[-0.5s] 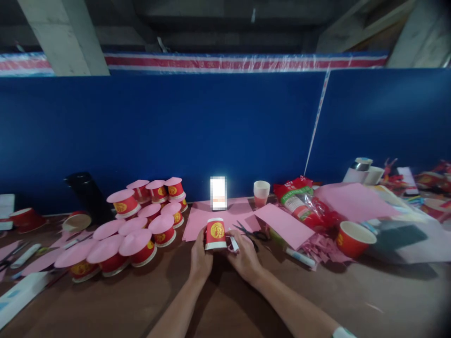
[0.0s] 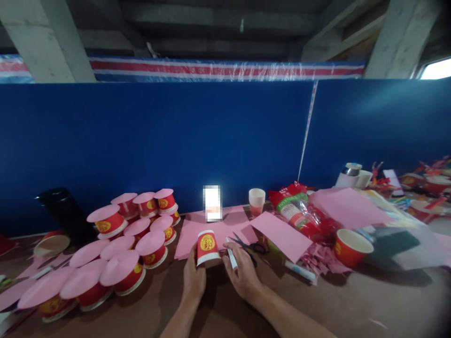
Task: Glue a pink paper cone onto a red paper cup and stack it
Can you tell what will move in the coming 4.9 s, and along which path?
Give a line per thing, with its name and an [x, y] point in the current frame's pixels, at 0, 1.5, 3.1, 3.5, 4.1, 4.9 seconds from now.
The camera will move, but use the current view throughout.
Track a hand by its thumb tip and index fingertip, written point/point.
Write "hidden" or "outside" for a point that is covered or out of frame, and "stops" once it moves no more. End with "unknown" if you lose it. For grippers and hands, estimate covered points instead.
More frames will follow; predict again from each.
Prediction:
white marker pen: [232, 258] [225, 260] [253, 237] [252, 237] [245, 246] [237, 262]
right hand: [228, 257]/[224, 248] [222, 268]/[214, 251] [249, 234]/[244, 231] [249, 238]/[245, 227] [240, 246]/[236, 232] [230, 261]/[227, 265]

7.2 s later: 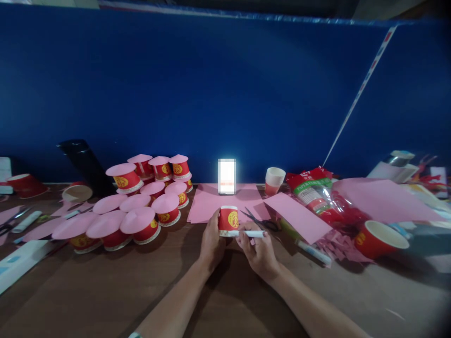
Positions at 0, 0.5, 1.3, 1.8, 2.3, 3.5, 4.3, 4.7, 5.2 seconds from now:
white marker pen: [250, 234] [252, 233] [252, 230] [252, 230] [253, 229] [253, 227] [255, 226] [255, 226] [259, 224]
right hand: [241, 233]/[238, 234] [243, 232]/[239, 235] [246, 228]/[242, 231] [246, 228]/[242, 231] [246, 228]/[243, 232] [249, 226]/[245, 229] [251, 224]/[247, 228] [251, 225]/[248, 229] [254, 222]/[250, 226]

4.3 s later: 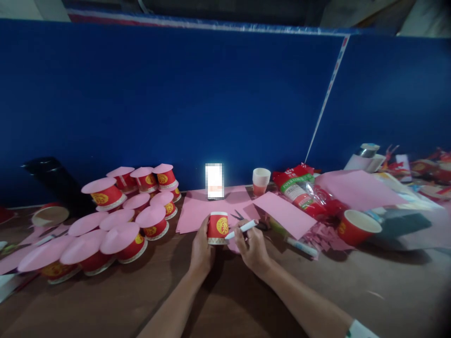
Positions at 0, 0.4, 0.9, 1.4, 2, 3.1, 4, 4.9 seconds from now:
red paper cup with gold emblem: [218, 228] [218, 228] [215, 225] [211, 222] [215, 223] [215, 226] stops
white marker pen: [242, 229] [243, 229] [246, 227] [239, 239] [238, 238] [234, 243] [238, 237] [241, 238]
right hand: [238, 228]/[235, 232] [238, 228]/[236, 233] [241, 225]/[238, 230] [227, 240]/[227, 231] [233, 238]/[228, 233] [229, 238]/[220, 236] [235, 239]/[228, 231] [232, 238]/[228, 242]

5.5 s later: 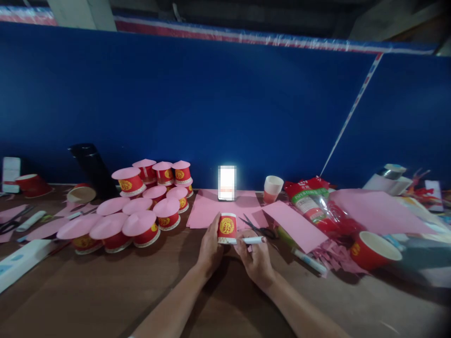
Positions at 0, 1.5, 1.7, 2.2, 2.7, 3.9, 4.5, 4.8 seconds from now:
white marker pen: [249, 240] [250, 237] [251, 237] [253, 235] [252, 235] [256, 233] [250, 232] [246, 234]
right hand: [241, 238]/[236, 243] [244, 235]/[240, 240] [245, 235]/[241, 238] [246, 233]/[243, 239] [245, 234]/[243, 238] [250, 231]/[246, 237] [243, 231]/[243, 221] [235, 238]/[241, 220]

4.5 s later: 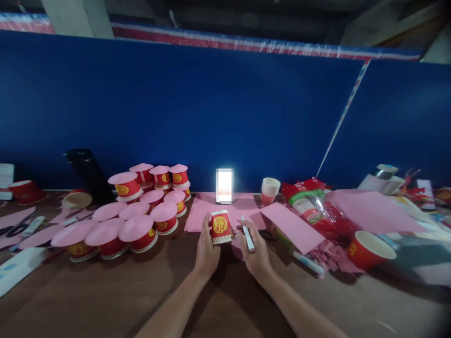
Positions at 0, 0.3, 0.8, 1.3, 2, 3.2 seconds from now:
red paper cup with gold emblem: [221, 227] [223, 227] [230, 222] [231, 223] [228, 223] [217, 219]
white marker pen: [247, 235] [244, 236] [250, 231] [247, 233] [246, 235] [236, 239]
left hand: [217, 238]/[209, 214] [223, 242]/[210, 214] [230, 238]/[214, 213] [220, 231]/[220, 215] [220, 227]/[224, 220] [210, 222]/[217, 221]
right hand: [241, 234]/[240, 223] [233, 241]/[238, 222] [243, 230]/[246, 216] [241, 232]/[241, 219] [239, 234]/[240, 221] [229, 244]/[225, 230]

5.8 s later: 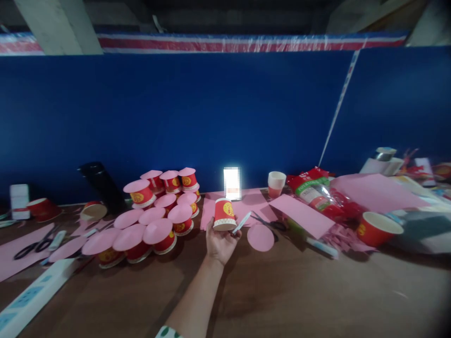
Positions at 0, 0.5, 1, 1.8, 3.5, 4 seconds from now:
red paper cup with gold emblem: [225, 215] [224, 215] [229, 215] [227, 214] [238, 219] [238, 220]
white marker pen: [242, 223] [241, 222] [240, 226] [251, 218] [261, 230] [261, 230]
left hand: [214, 217]/[227, 213] [214, 217]/[226, 213] [221, 216]/[231, 211] [222, 216]/[226, 211] [231, 215]/[234, 217] [230, 215]/[235, 217]

